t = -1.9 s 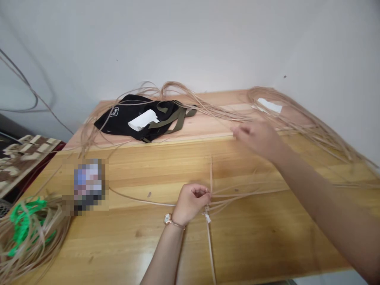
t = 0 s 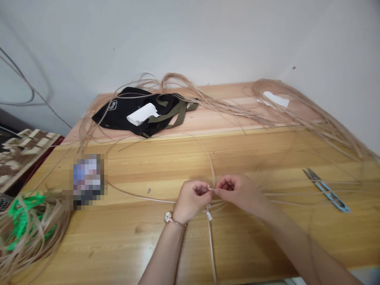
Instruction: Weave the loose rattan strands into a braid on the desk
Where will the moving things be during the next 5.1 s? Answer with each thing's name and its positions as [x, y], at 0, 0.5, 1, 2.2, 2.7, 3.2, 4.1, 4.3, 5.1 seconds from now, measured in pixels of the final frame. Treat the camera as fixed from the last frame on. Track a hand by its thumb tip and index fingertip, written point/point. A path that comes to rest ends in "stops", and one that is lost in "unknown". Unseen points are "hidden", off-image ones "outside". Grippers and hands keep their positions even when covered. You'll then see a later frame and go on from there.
left hand: [216, 193]/[214, 195] [217, 192]/[216, 195] [215, 195]/[212, 201] [216, 193]/[215, 195] [218, 192]/[217, 193] [219, 201]/[217, 190] [219, 205]/[215, 193] [218, 203]/[216, 194] [215, 199]/[215, 193]
right hand: [216, 191]/[218, 194] [216, 190]/[218, 192] [213, 191]/[211, 189] [212, 188]/[208, 190] [212, 188]/[210, 191] [214, 185]/[211, 188] [214, 186]/[211, 190] [215, 187]/[212, 189] [214, 184]/[211, 187]

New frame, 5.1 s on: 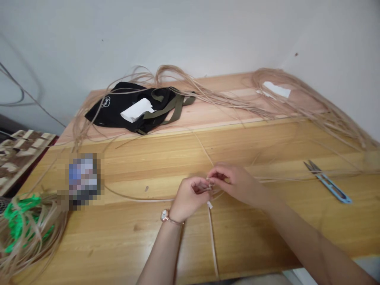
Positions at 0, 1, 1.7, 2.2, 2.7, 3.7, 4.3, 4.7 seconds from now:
tan rattan braid with loose strands: [210, 192] [207, 193] [208, 197] [205, 202] [205, 201] hidden hidden [207, 194]
left hand: [213, 194]/[213, 188] [215, 186]/[215, 185] [217, 190]/[217, 192] [215, 193]/[215, 195] [215, 191]/[215, 192] [28, 80]/[91, 106] unknown
right hand: [212, 180]/[210, 183] [212, 181]/[206, 183] [214, 189]/[209, 182] [214, 195]/[207, 189] [226, 187]/[220, 189] unknown

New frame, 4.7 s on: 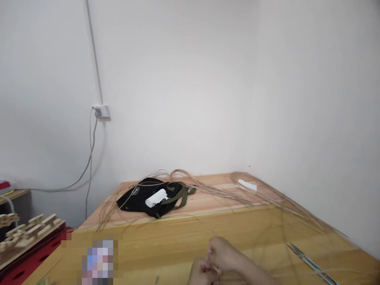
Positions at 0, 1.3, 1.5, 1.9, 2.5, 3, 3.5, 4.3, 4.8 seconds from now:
tan rattan braid with loose strands: [215, 278] outside outside [213, 279] [215, 280] [215, 282] [216, 283] outside outside
right hand: [210, 261]/[210, 265] [161, 183]/[157, 188] [169, 184]/[166, 184] [220, 255]/[218, 266] [221, 264]/[220, 269] [221, 266]/[219, 272] [222, 268]/[220, 273] [223, 280]/[220, 283] outside

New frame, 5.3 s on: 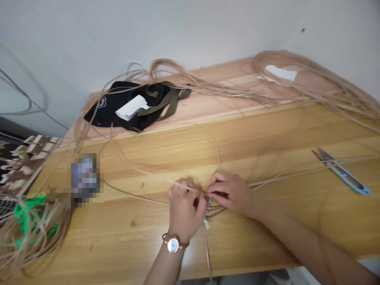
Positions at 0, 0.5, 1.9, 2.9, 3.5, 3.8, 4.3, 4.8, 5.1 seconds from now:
left hand: [201, 194]/[201, 202] [196, 209]/[205, 193] [201, 224]/[209, 200] [202, 223]/[210, 205] [203, 225]/[211, 204] [203, 225]/[211, 205] [203, 225]/[212, 206] [202, 226]/[211, 208] [203, 224]/[209, 202]
right hand: [211, 194]/[209, 196] [210, 194]/[208, 197] [218, 203]/[210, 199] [217, 205]/[215, 207] [216, 203]/[213, 205] [214, 200]/[213, 203] [216, 201]/[213, 204] [220, 204]/[208, 197] [217, 196]/[209, 193]

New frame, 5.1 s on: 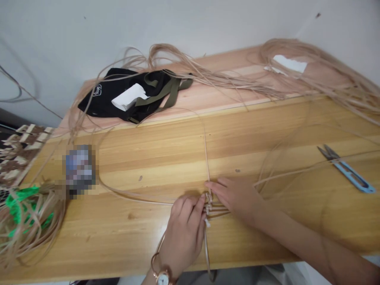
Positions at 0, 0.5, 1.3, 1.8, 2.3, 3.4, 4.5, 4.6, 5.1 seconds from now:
tan rattan braid with loose strands: [209, 206] [210, 208] [210, 214] [211, 214] [211, 214] [211, 214] [210, 197] [210, 194] [209, 185]
left hand: [202, 219]/[209, 197] [201, 215]/[208, 198] [206, 205]/[210, 205] [207, 207]/[211, 208] [207, 207]/[212, 207] [206, 206]/[211, 208] [207, 201]/[210, 192] [209, 194]/[215, 190] [213, 180]/[213, 168]
right hand: [217, 191]/[208, 188] [217, 190]/[210, 188] [219, 191]/[209, 188] [215, 187]/[210, 186] [215, 186]/[210, 185] [216, 190]/[209, 189] [215, 191]/[210, 182] [215, 188]/[212, 178] [215, 177]/[212, 166]

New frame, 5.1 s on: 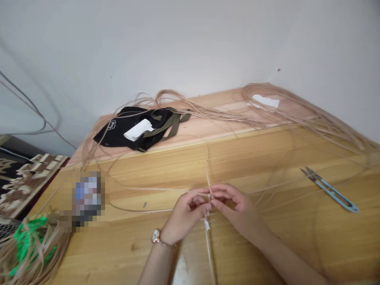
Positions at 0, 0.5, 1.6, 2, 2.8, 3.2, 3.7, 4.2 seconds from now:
tan rattan braid with loose strands: [208, 209] [206, 207] [212, 216] [211, 215] [218, 219] stops
left hand: [212, 204]/[212, 192] [207, 195]/[211, 197] [210, 208]/[212, 207] [210, 206]/[212, 206] [214, 208]/[214, 213] [215, 208]/[216, 212] [213, 209]/[213, 212] [221, 217]/[216, 204]
right hand: [213, 201]/[210, 190] [209, 193]/[209, 193] [211, 197]/[212, 203] [211, 197]/[211, 201] [214, 197]/[216, 202] [214, 195]/[215, 199] [217, 193]/[218, 197] [217, 189]/[214, 185]

